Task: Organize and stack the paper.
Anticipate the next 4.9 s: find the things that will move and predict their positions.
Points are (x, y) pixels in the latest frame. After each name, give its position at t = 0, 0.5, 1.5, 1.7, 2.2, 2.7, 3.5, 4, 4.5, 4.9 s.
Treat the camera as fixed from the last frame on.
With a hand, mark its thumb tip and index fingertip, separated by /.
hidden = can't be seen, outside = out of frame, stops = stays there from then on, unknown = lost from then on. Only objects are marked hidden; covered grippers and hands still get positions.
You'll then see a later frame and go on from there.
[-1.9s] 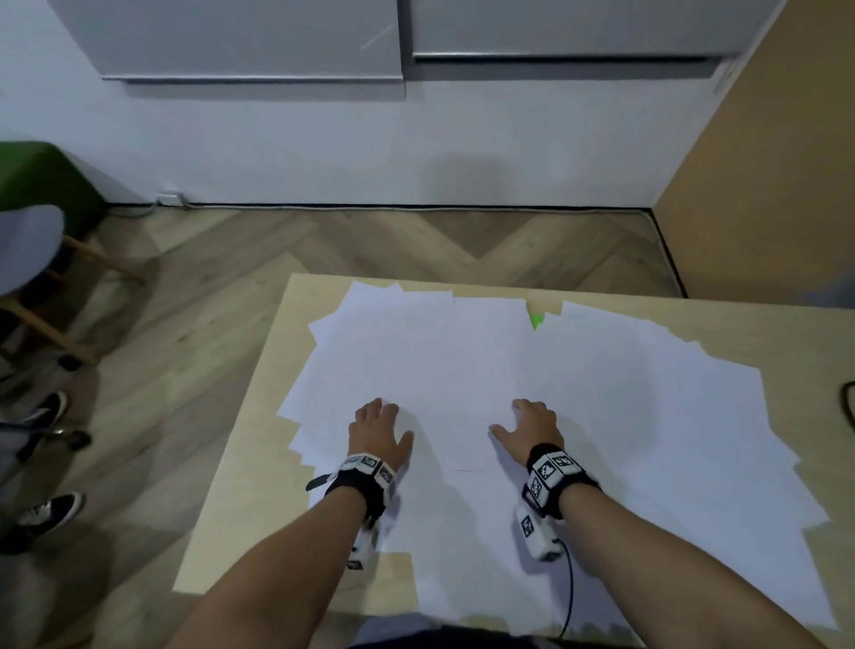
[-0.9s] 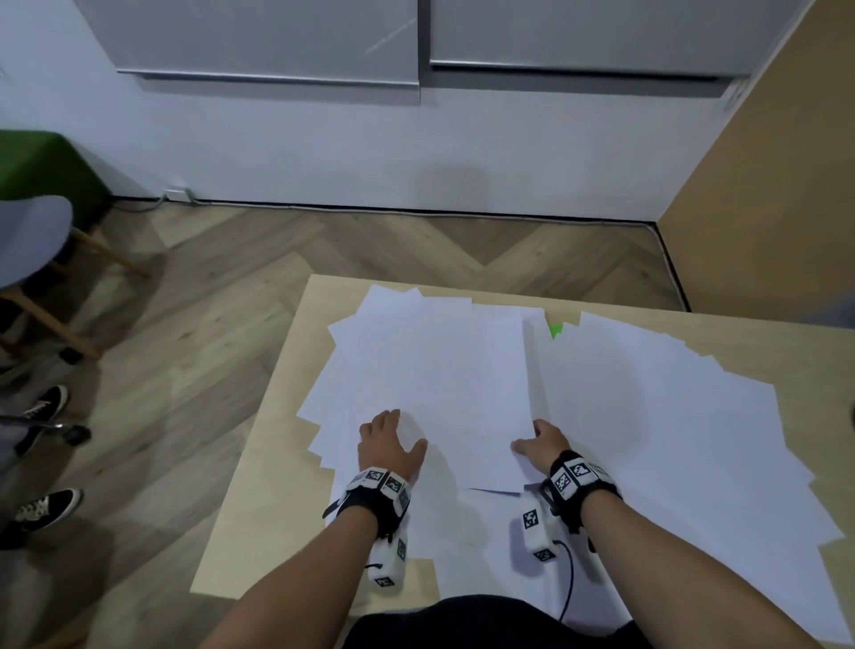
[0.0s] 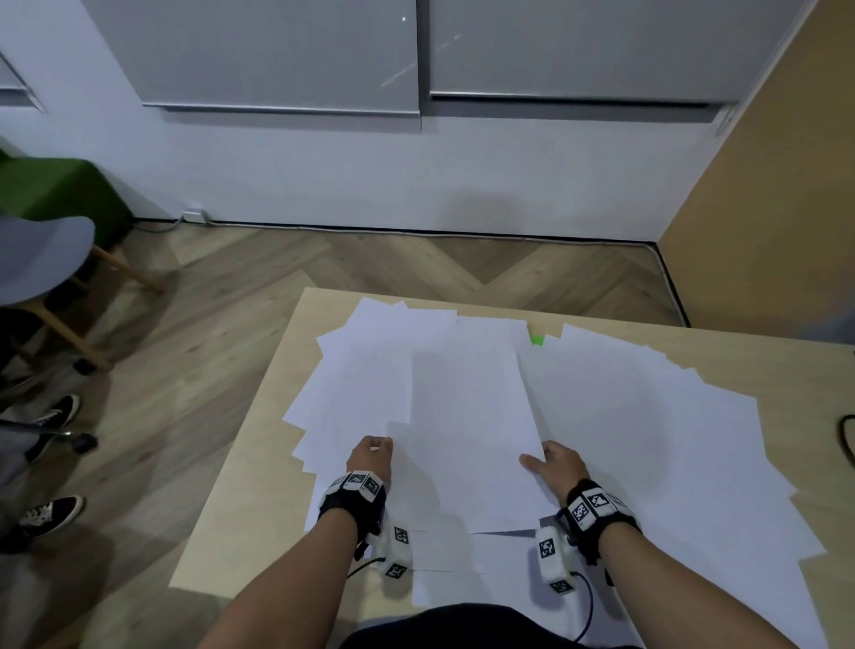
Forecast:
stack of white paper sheets: (468, 439) (479, 442) (470, 444) (461, 459) (463, 458) (468, 455) (499, 460) (512, 460) (546, 472) (534, 480)
left hand: (388, 439)/(388, 447) (374, 435)/(365, 432) (389, 443)/(388, 451) (383, 451)/(387, 451) (409, 456)/(412, 442) (429, 451)/(417, 439) (426, 469)/(432, 461) (423, 468)/(381, 434) (410, 463)/(371, 430) (435, 478)/(417, 409)
right hand: (523, 457)/(535, 471) (545, 462)/(545, 461) (551, 455)/(551, 452) (535, 468)/(532, 452) (507, 454)/(520, 446) (512, 465)/(517, 449) (538, 462)/(542, 457) (557, 472)/(556, 470) (586, 481)/(600, 483) (574, 485)/(596, 483)

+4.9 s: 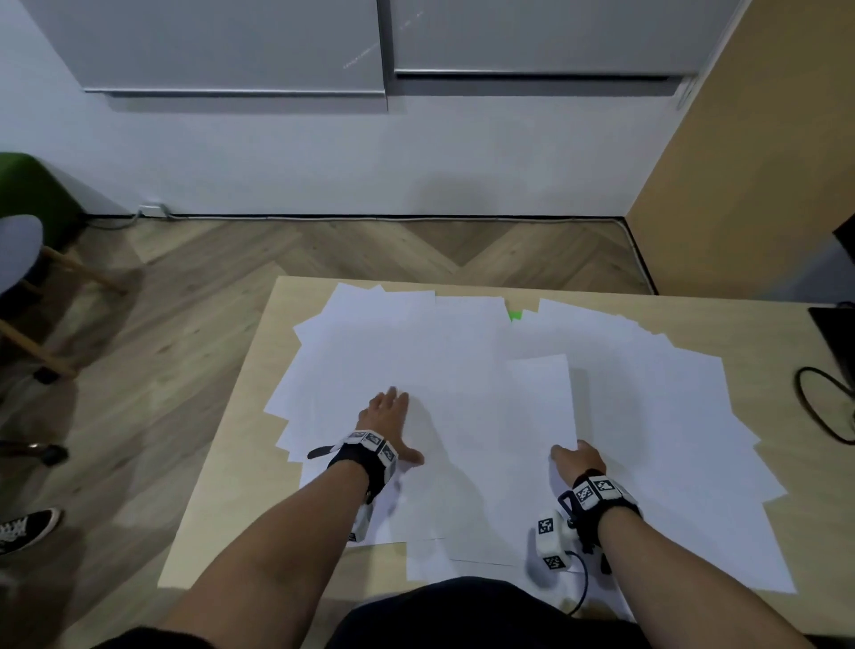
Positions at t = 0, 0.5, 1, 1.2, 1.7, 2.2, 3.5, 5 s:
stack of white paper sheets: (518, 452) (544, 451) (540, 451) (555, 456) (546, 454) (518, 435) (483, 450) (491, 343)
left hand: (422, 456)/(400, 390) (423, 456)/(406, 403) (464, 424)/(441, 386) (473, 435)/(448, 389) (467, 415)/(457, 398) (426, 457)/(418, 451) (455, 437)/(453, 426) (447, 365)/(444, 347)
right hand: (557, 452)/(577, 449) (581, 454)/(602, 455) (578, 454)/(600, 456) (591, 461)/(609, 468) (596, 462)/(597, 471) (587, 454)/(604, 459) (543, 448)/(540, 430) (521, 363)/(528, 356)

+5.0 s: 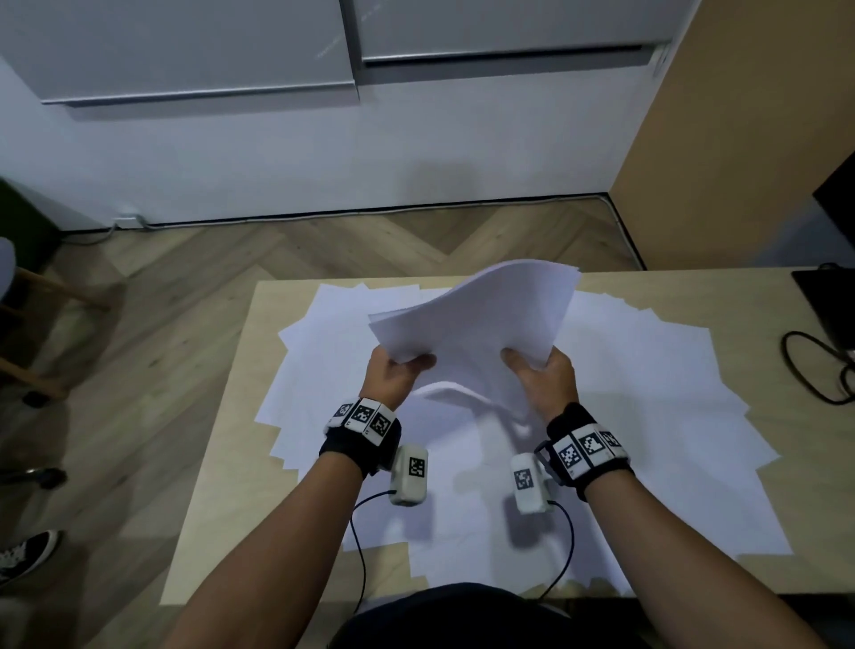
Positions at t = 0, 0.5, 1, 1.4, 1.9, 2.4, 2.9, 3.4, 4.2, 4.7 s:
stack of white paper sheets: (474, 335) (488, 327) (616, 414) (632, 429) (608, 409) (572, 398) (574, 371) (582, 316) (556, 333) (489, 362)
left hand: (432, 360)/(427, 342) (457, 356)/(451, 350) (495, 409)/(474, 400) (528, 423)/(478, 401) (521, 418)/(518, 419) (516, 419)/(501, 427) (522, 396)/(518, 381) (534, 355)/(531, 340) (520, 358)/(504, 356) (451, 366)/(442, 370)
right hand: (506, 353)/(513, 344) (523, 352)/(524, 349) (634, 434)/(638, 436) (664, 445)/(667, 443) (642, 419)/(642, 424) (605, 412)/(606, 401) (614, 389)/(615, 367) (623, 347)/(628, 338) (579, 370)/(582, 365) (532, 377)/(536, 366)

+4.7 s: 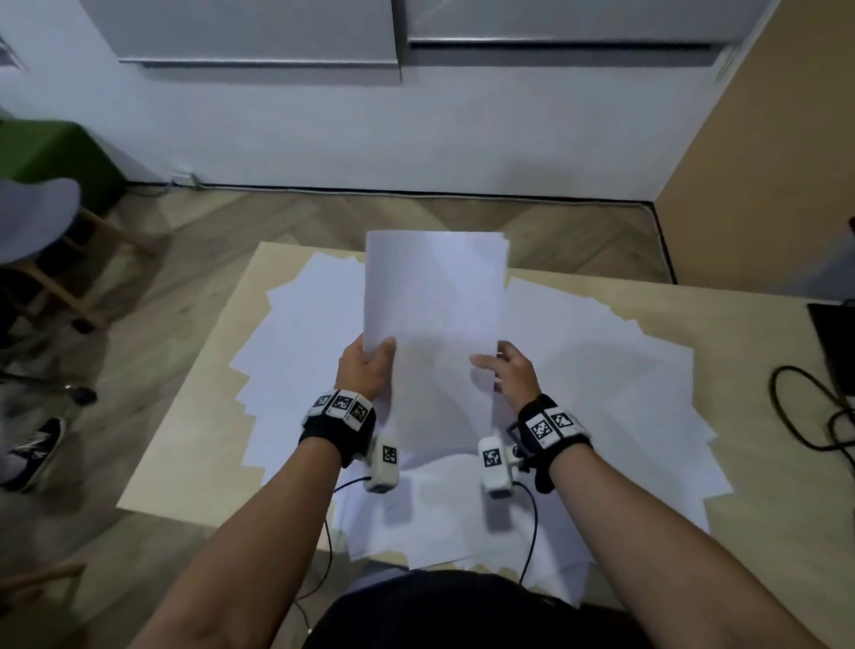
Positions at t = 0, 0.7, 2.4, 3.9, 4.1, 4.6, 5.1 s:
stack of white paper sheets: (434, 341) (375, 401) (388, 401) (394, 383) (397, 395) (416, 427) (422, 399)
left hand: (393, 338)/(390, 342) (337, 387)/(338, 394) (343, 407)/(342, 399) (347, 389)/(335, 400) (347, 394)/(337, 406) (364, 401)/(350, 413) (370, 415)/(367, 417)
right hand: (476, 363)/(481, 353) (452, 407)/(481, 404) (584, 375)/(596, 378) (475, 399)/(487, 380) (484, 425)/(488, 405) (493, 395)/(504, 395) (479, 375)/(482, 384)

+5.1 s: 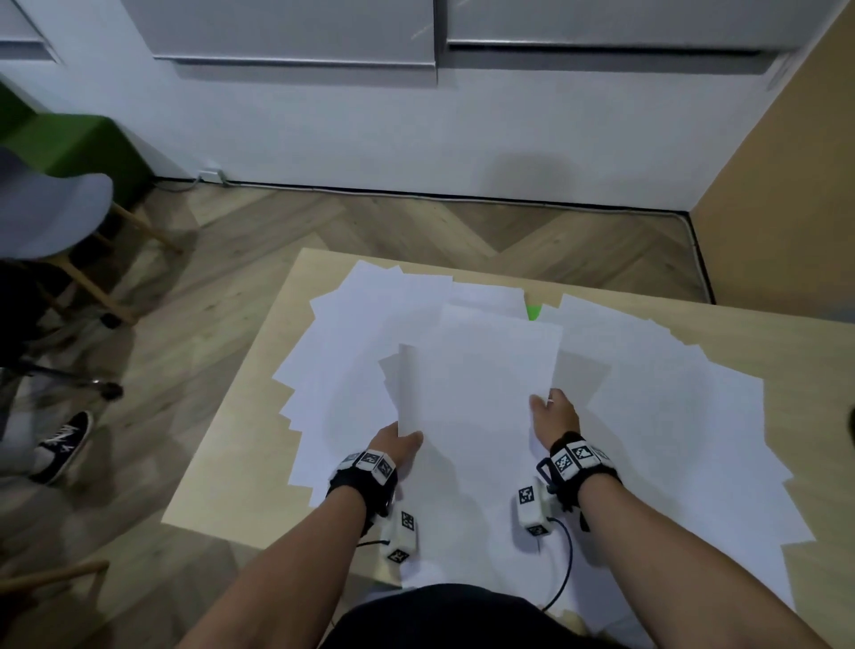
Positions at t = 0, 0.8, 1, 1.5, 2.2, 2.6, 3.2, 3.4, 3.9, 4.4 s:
stack of white paper sheets: (474, 422) (476, 405) (475, 407) (463, 427) (474, 333) (489, 300) (485, 340) (494, 328) (487, 337) (484, 383)
left hand: (420, 436)/(414, 437) (411, 441)/(412, 444) (414, 467)/(417, 454) (415, 406)/(409, 433) (442, 342)/(449, 322) (440, 323)/(434, 294) (446, 358)/(444, 341) (449, 354)/(448, 334) (449, 386)/(447, 370) (452, 417)/(446, 414)
right hand: (535, 400)/(540, 410) (546, 388)/(554, 418) (535, 403)/(542, 404) (514, 426)/(515, 407) (512, 345)/(519, 316) (537, 324)/(573, 300) (528, 368)/(532, 347) (530, 364)/(533, 345) (507, 399)/(516, 382) (510, 420)/(519, 414)

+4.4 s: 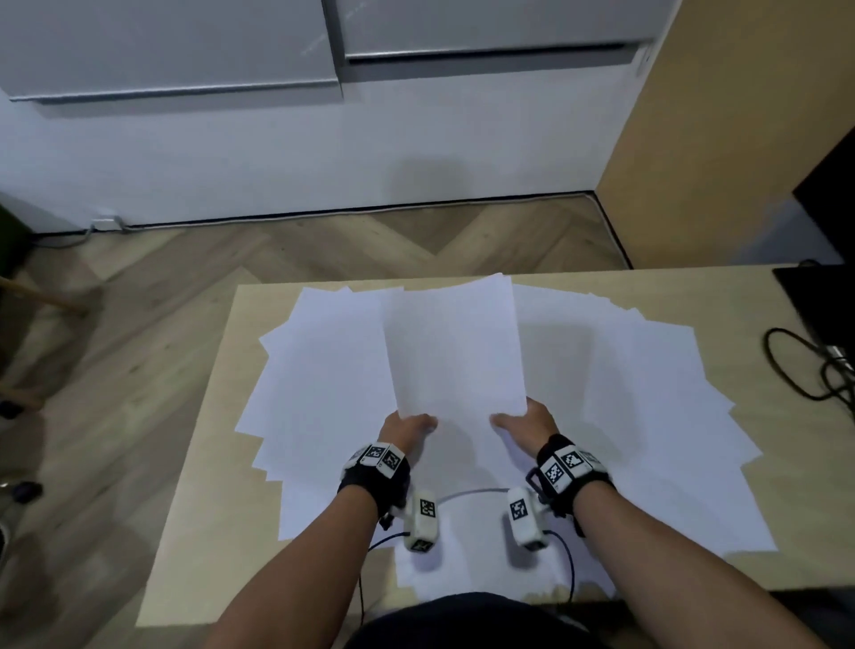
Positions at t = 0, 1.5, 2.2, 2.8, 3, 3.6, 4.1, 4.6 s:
stack of white paper sheets: (458, 385) (749, 448) (769, 455) (780, 450) stops
white paper sheet: hidden hidden hidden hidden hidden (457, 491) (457, 491) (457, 468)
left hand: (437, 426)/(429, 425) (716, 469)/(685, 439) (736, 480)/(699, 428) (518, 419)/(516, 418) (454, 432)/(422, 436) (417, 456)/(364, 429) (419, 459)/(358, 421) (404, 450)/(364, 426)
right hand: (492, 416)/(499, 408) (834, 459)/(834, 453) outside (645, 410)/(648, 390) (568, 422)/(571, 403) (470, 440)/(500, 419) (477, 446)/(511, 421) (468, 447)/(479, 419)

